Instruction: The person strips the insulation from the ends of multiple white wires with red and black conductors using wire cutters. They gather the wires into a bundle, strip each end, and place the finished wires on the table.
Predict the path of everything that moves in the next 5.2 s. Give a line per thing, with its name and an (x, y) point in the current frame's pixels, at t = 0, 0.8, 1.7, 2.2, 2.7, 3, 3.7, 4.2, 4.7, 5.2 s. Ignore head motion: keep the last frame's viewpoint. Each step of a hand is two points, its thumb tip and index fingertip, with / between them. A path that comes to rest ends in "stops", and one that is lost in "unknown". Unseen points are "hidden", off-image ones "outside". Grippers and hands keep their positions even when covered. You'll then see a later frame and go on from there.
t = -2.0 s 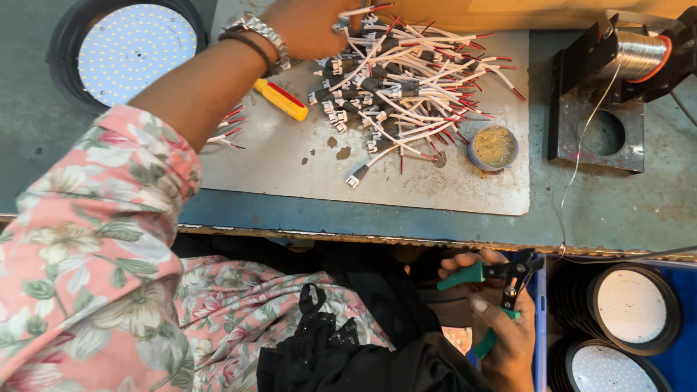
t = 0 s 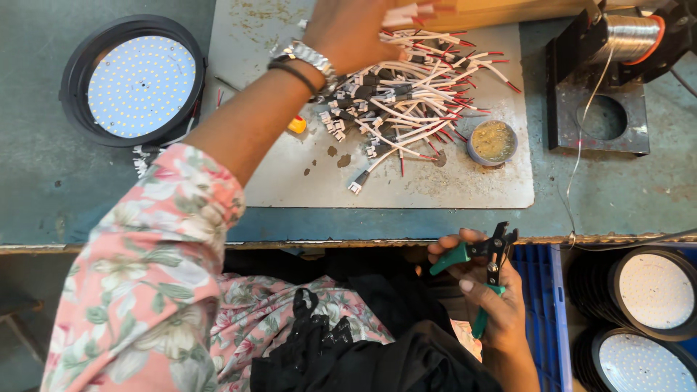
green-handled wire cutters: (490, 265) (551, 194) (409, 40) (331, 99) (340, 176) (339, 215) (368, 164) (365, 184) (362, 198) (341, 202)
bundle of white wires: hidden outside (258, 97) (274, 116) (250, 140) (238, 152) (227, 183) (229, 195) (239, 212) (230, 214)
right hand: (466, 289)/(463, 235) (499, 210)/(518, 165) (373, 48)/outside (349, 102)/(335, 47) (352, 187)/(320, 169) (358, 217)/(326, 195) (352, 176)/(345, 124) (340, 200)/(340, 154) (338, 218)/(336, 176) (318, 221)/(315, 184)

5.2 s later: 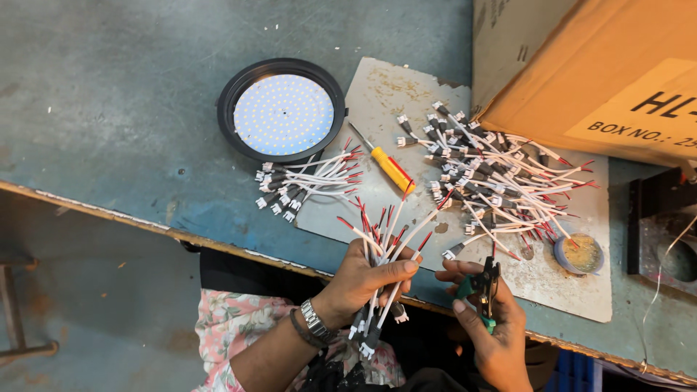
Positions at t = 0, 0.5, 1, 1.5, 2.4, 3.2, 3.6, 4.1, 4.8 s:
green-handled wire cutters: (485, 292) (487, 290) (499, 292) (503, 275) (497, 276) (501, 280) (516, 289) (511, 307) (449, 313)
bundle of white wires: (380, 272) (378, 273) (378, 271) (392, 276) (392, 280) (404, 294) (412, 290) (406, 293) (397, 277)
left hand: (412, 264)/(415, 263) (409, 262)/(414, 261) (408, 258)/(415, 259) (427, 266)/(426, 266) (427, 273)/(427, 273) (440, 291)/(437, 289) (452, 283)/(449, 284) (444, 286)/(441, 287) (429, 273)/(431, 274)
right hand: (456, 302)/(458, 268) (457, 299)/(459, 270) (470, 289)/(484, 280) (467, 270)/(485, 259) (455, 270)/(478, 260) (460, 274)/(483, 264) (473, 282)/(499, 270) (466, 298)/(493, 287) (435, 338)/(429, 299)

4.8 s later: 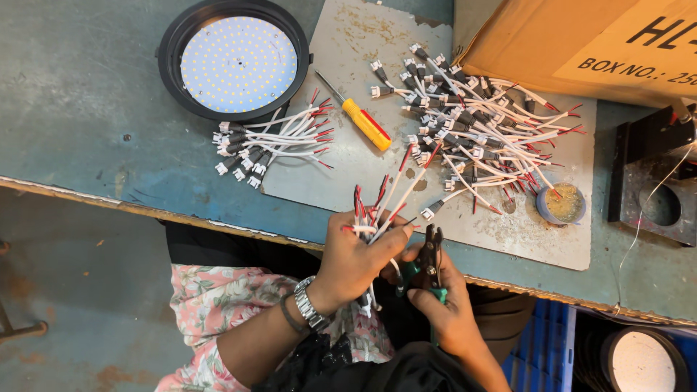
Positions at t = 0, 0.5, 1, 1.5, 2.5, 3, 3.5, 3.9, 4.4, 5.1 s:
green-handled wire cutters: (428, 270) (441, 274) (481, 277) (449, 269) (451, 252) (447, 269) (468, 287) (424, 277) (421, 277) (427, 274)
bundle of white wires: (370, 237) (361, 223) (343, 212) (362, 232) (366, 233) (355, 239) (363, 241) (371, 238) (379, 243) (385, 252)
white wire with connector: (394, 265) (396, 253) (446, 235) (402, 247) (412, 237) hidden hidden hidden (379, 277) (388, 282)
left hand: (404, 232)/(407, 232) (391, 202)/(391, 218) (369, 186)/(382, 192) (389, 197)/(406, 209) (400, 223)/(407, 232) (394, 229)/(398, 230) (399, 242)/(397, 236) (400, 239)/(403, 238) (405, 252)/(399, 246) (417, 255)/(412, 244)
right hand: (414, 296)/(408, 258) (413, 275)/(422, 267) (446, 270)/(459, 262) (419, 270)/(432, 257) (423, 254)/(433, 242) (417, 278)/(424, 262) (423, 289)/(440, 264) (410, 300)/(405, 264) (401, 302)/(396, 263) (420, 307)/(413, 266)

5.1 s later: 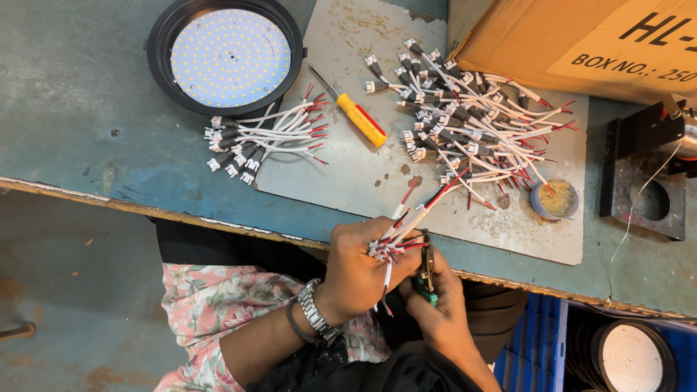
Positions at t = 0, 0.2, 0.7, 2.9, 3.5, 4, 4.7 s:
green-handled wire cutters: (425, 270) (447, 285) (448, 289) (522, 302) (511, 245) (495, 227) (471, 236)
bundle of white wires: (386, 248) (389, 256) (373, 238) (354, 267) (296, 181) (261, 93) (308, 154)
white wire with connector: (388, 278) hidden hidden hidden hidden hidden (267, 95)
left hand: (417, 251)/(412, 240) (423, 260)/(420, 258) (404, 246)/(405, 238) (392, 271)/(397, 253) (331, 185)/(330, 188) (292, 92)/(272, 102) unknown
right hand: (418, 304)/(411, 263) (440, 309)/(446, 272) (443, 331)/(436, 283) (487, 289)/(487, 279) (494, 267)/(495, 219) (494, 202)/(474, 200) (453, 272)/(445, 206)

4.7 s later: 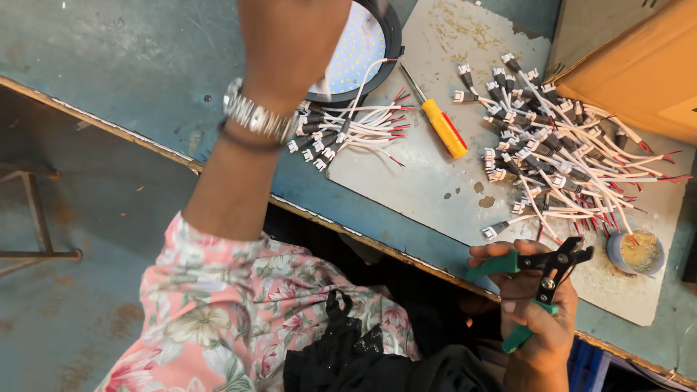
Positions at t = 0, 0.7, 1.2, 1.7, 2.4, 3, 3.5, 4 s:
green-handled wire cutters: (542, 281) (464, 304) (490, 312) (494, 320) (480, 311) (466, 311) (463, 309) outside
bundle of white wires: (391, 166) (424, 231) (428, 244) (420, 260) (426, 265) (445, 267) (446, 264) (354, 246)
white wire with connector: hidden (433, 269) (431, 284) (430, 302) (430, 304) hidden hidden (417, 279)
right hand: (514, 312)/(519, 244) (455, 341)/(438, 282) (474, 346)/(462, 285) (475, 352)/(469, 292) (470, 347)/(450, 285) (456, 345)/(440, 291) (450, 335)/(443, 296) (687, 370)/outside

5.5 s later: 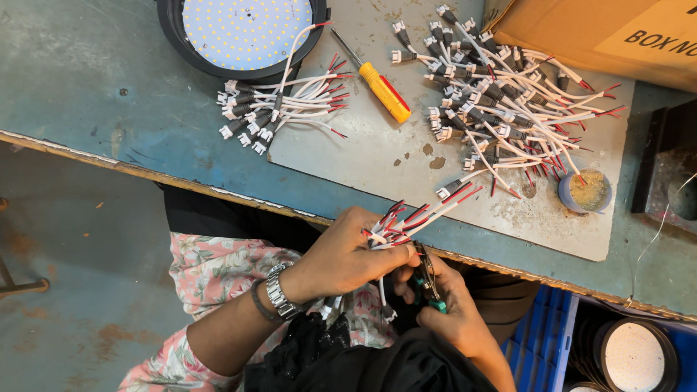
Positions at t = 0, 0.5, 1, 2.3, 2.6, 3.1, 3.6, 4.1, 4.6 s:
green-handled wire cutters: (427, 281) (430, 281) (432, 279) (560, 259) (538, 258) (467, 286) (441, 303) (416, 304) (409, 292)
bundle of white wires: (388, 235) (389, 235) (389, 236) (321, 154) (330, 79) (375, 261) (342, 276) (343, 275) (352, 264)
white wire with connector: (381, 287) (377, 293) (379, 291) (299, 213) (236, 83) (239, 89) stops
left hand: (409, 252)/(410, 265) (411, 253)/(412, 269) (411, 252)/(415, 269) (352, 155)/(348, 148) (343, 106)/(344, 70) (404, 259)/(413, 261) (375, 273)/(383, 280) (379, 270)/(389, 277) (388, 264)/(393, 267)
right hand: (424, 321)/(400, 262) (426, 314)/(407, 266) (430, 308)/(410, 266) (540, 284)/(550, 249) (512, 289)/(513, 231) (444, 315)/(440, 242) (422, 338)/(417, 269) (402, 342)/(396, 284) (402, 331)/(386, 274)

